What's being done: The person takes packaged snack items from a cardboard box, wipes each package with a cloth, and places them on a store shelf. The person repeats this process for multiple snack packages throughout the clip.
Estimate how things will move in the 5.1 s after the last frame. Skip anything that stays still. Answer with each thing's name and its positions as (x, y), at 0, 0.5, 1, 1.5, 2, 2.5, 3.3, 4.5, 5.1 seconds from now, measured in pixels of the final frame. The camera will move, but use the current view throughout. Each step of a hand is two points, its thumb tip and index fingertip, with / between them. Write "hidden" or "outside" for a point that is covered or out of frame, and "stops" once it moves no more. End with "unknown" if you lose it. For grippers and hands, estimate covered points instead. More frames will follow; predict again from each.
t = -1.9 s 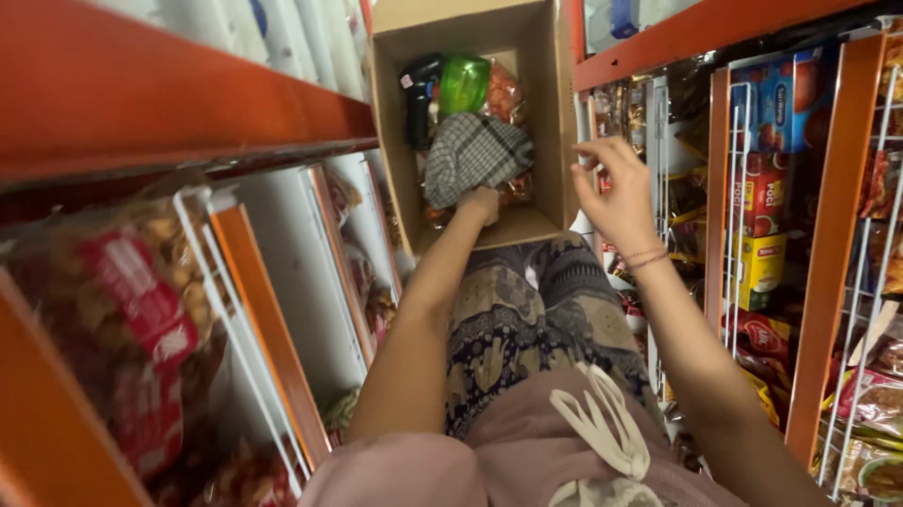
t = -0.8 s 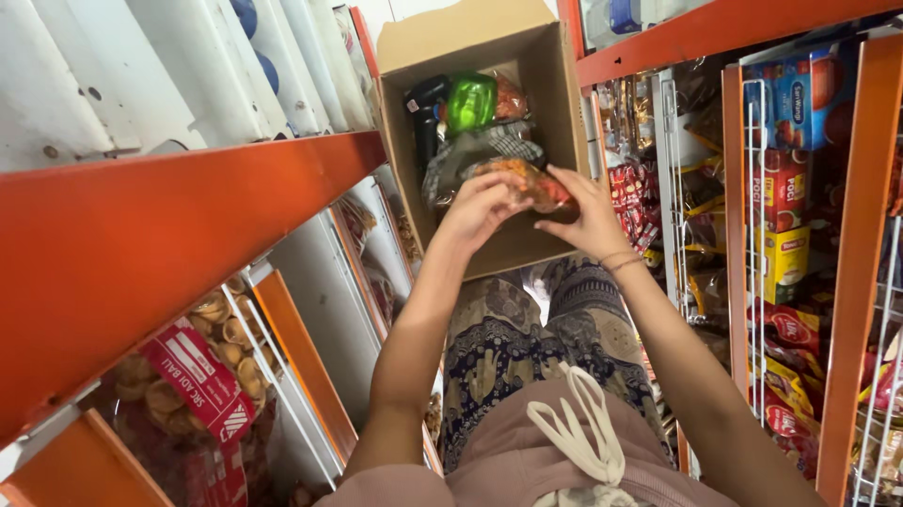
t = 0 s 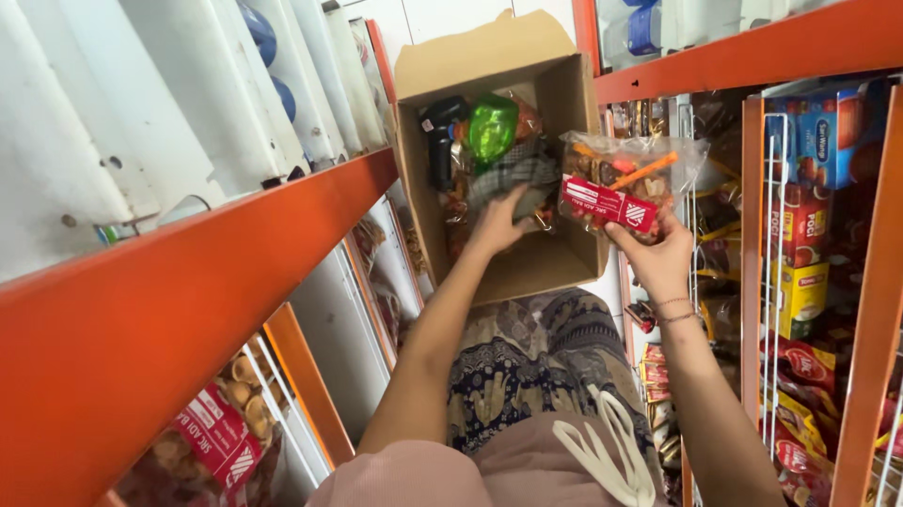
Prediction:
clear snack bag with red label and orange stick: (621, 187) (641, 191) (652, 210) (663, 251) (704, 333) (729, 503) outside (780, 442) (748, 400)
olive green cloth: hidden hidden hidden (529, 192) (531, 304) (544, 496) outside outside outside
left hand: (526, 224)/(518, 187) (541, 240)/(552, 222) (561, 218)/(546, 195) (515, 213)/(510, 180) (570, 347)/(551, 293) outside/(573, 472) outside outside outside
right hand: (611, 224)/(628, 210) (624, 224)/(636, 211) (655, 239)/(651, 231) (711, 267)/(685, 221) (780, 345)/(750, 288) (892, 448)/(876, 431) outside outside/(761, 255) outside/(767, 321)

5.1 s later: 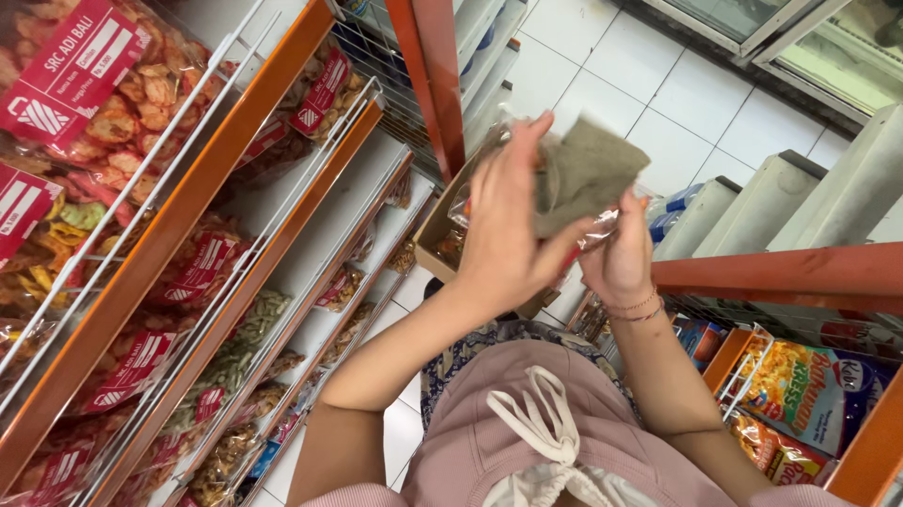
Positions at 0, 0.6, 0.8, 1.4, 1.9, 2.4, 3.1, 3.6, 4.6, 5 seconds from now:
clear snack bag with red label and orange stick: (564, 211) (566, 219) (555, 208) (566, 201) (575, 204) (580, 186) (509, 177) (524, 207) (589, 227) (590, 239)
olive green cloth: (581, 172) (528, 155) (467, 138) (490, 259) (440, 193) (516, 233) (538, 212) (482, 135) (445, 234) (462, 227)
left hand: (581, 229)/(543, 148) (534, 206)/(547, 173) (476, 161)/(480, 128) (499, 289)/(509, 264) (407, 204)/(426, 173) (541, 255)/(525, 218) (550, 293)/(553, 216) (480, 171)/(489, 134) (476, 233)/(488, 208) (494, 248)/(497, 232)
right hand: (629, 189)/(595, 166) (644, 193)/(581, 178) (664, 186)/(591, 163) (696, 168)/(646, 124) (688, 186)/(656, 149) (596, 187)/(583, 155) (605, 201)/(563, 171) (596, 195)/(548, 165) (649, 229)/(636, 213) (642, 239)/(631, 228)

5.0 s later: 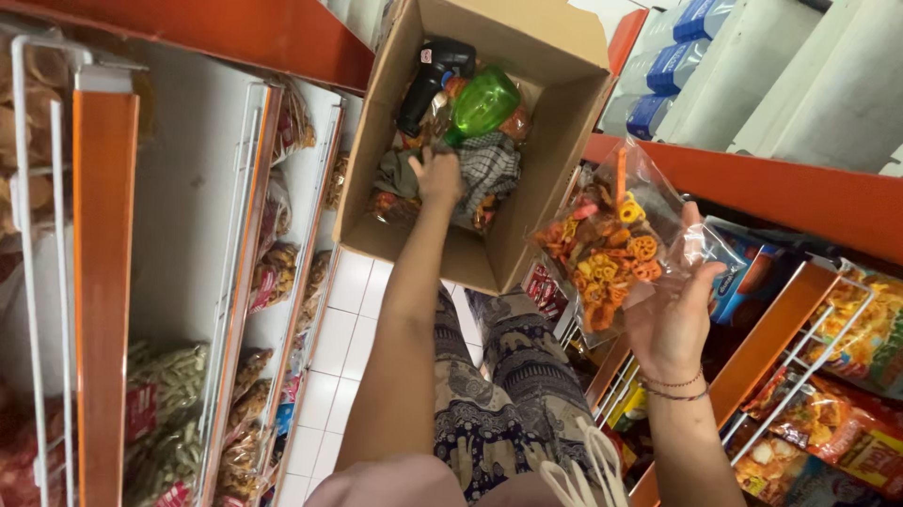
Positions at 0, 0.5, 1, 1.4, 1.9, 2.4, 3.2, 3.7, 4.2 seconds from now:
clear snack bag with red label and orange stick: (618, 239) (638, 242) (625, 387) (614, 431) (596, 506) (640, 433) outside (520, 431) (631, 422)
checkered cloth: (484, 169) (602, 260) (561, 268) outside (434, 396) (335, 357) (350, 384) (581, 389) (424, 195)
left hand: (453, 186)/(451, 159) (570, 353)/(591, 319) (592, 386)/(587, 355) outside outside (319, 496)/(287, 429) outside outside (396, 247)/(375, 219)
right hand: (726, 255)/(688, 203) (721, 276)/(655, 215) (714, 403)/(624, 309) (667, 349)/(584, 313) (769, 499)/(584, 405) outside (629, 505)/(722, 317) outside/(552, 399) (822, 463)/(734, 319)

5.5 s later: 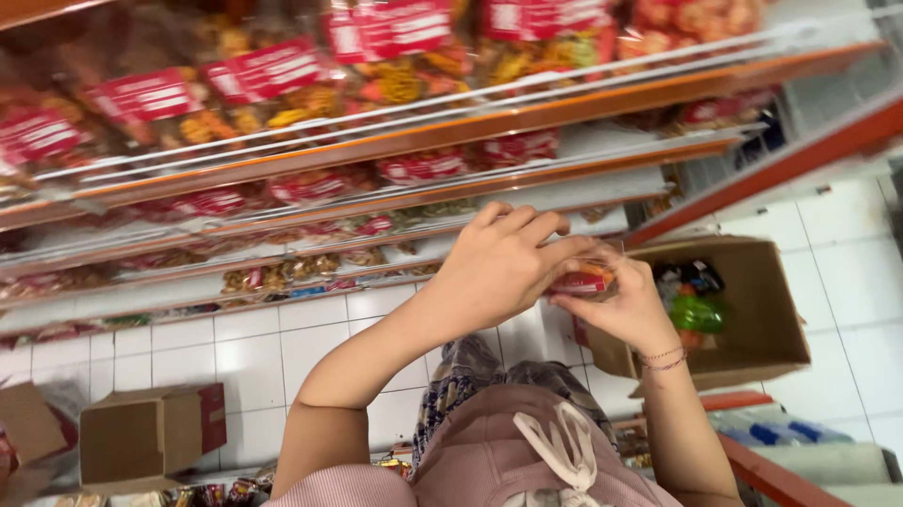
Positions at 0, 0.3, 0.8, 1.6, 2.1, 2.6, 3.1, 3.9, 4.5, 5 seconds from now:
clear snack bag with red label and orange stick: (583, 276) (499, 240) (420, 196) (366, 115) (353, 72) (355, 77) (355, 82) (354, 90) (325, 73) (325, 73)
left hand: (568, 272)/(585, 242) (369, 235)/(346, 174) (301, 246)/(276, 187) (261, 194)/(197, 132) (213, 124)/(151, 74) (209, 112)/(152, 61) (213, 120)/(152, 62) (220, 129)/(160, 52) (355, 195)/(335, 164) (614, 260)/(633, 235)
right hand: (554, 299)/(573, 251) (473, 262)/(488, 224) (388, 229)/(395, 168) (361, 172)/(369, 87) (315, 100)/(295, 50) (327, 95)/(301, 46) (288, 115)/(271, 57) (297, 123)/(292, 62) (384, 168)/(391, 127) (662, 264)/(694, 241)

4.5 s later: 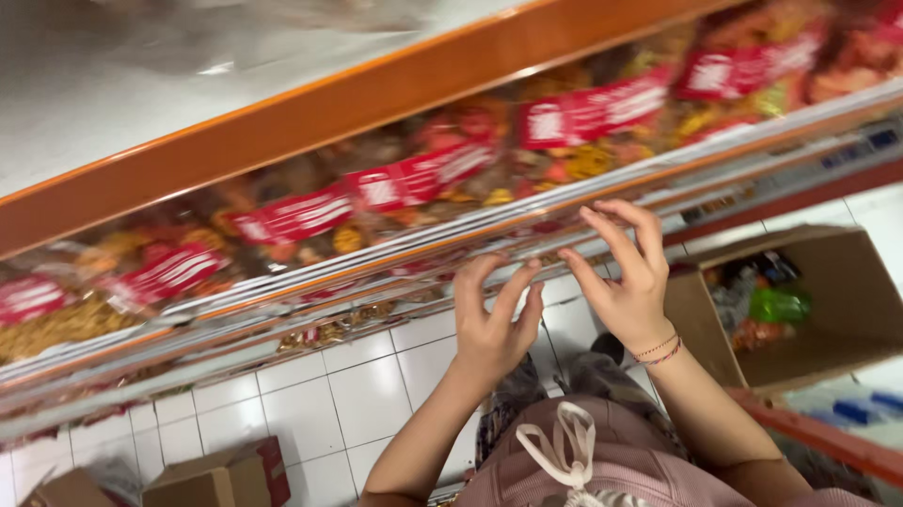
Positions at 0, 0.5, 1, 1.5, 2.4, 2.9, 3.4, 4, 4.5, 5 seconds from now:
checkered cloth: (731, 296) (731, 296) (779, 292) (725, 317) stops
clear snack bag with red label and yellow lattice crackers: hidden hidden hidden (733, 340) outside outside outside outside outside (861, 282)
left hand: (537, 284)/(532, 262) (808, 306)/(836, 281) (775, 320)/(784, 312) (738, 326)/(733, 325) outside outside outside outside outside (858, 255)/(848, 264)
right hand: (564, 250)/(586, 210) (846, 298)/(888, 273) (899, 346)/outside (889, 362)/outside outside outside outside outside outside/(881, 235) (857, 304)/(844, 272)

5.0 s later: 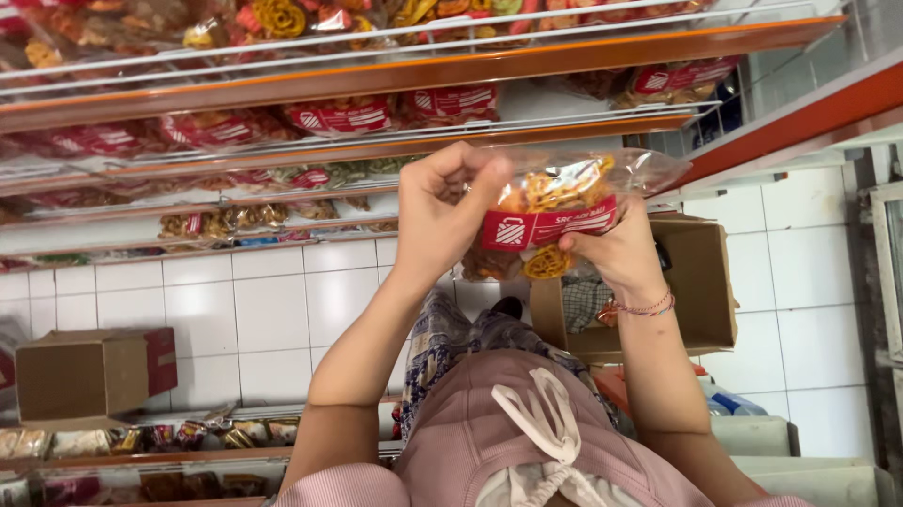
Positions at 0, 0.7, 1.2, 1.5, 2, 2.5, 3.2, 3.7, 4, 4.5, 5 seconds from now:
clear snack bag with red label and yellow lattice crackers: (553, 214) (500, 201) (494, 105) outside outside outside outside outside outside hidden hidden
left hand: (504, 166)/(504, 177) (419, 147)/(441, 179) (451, 198)/(374, 92) (423, 111)/(370, 2) (404, 9)/outside outside outside (419, 14)/outside (506, 131)/(508, 98) (629, 260)/(644, 248) (561, 255)/(561, 252)
right hand: (556, 240)/(559, 209) (527, 253)/(532, 174) (533, 195)/(542, 92) (536, 67)/outside outside outside outside (523, 7)/outside (566, 96)/(607, 57) (691, 291)/(721, 281) (693, 320)/(711, 315)

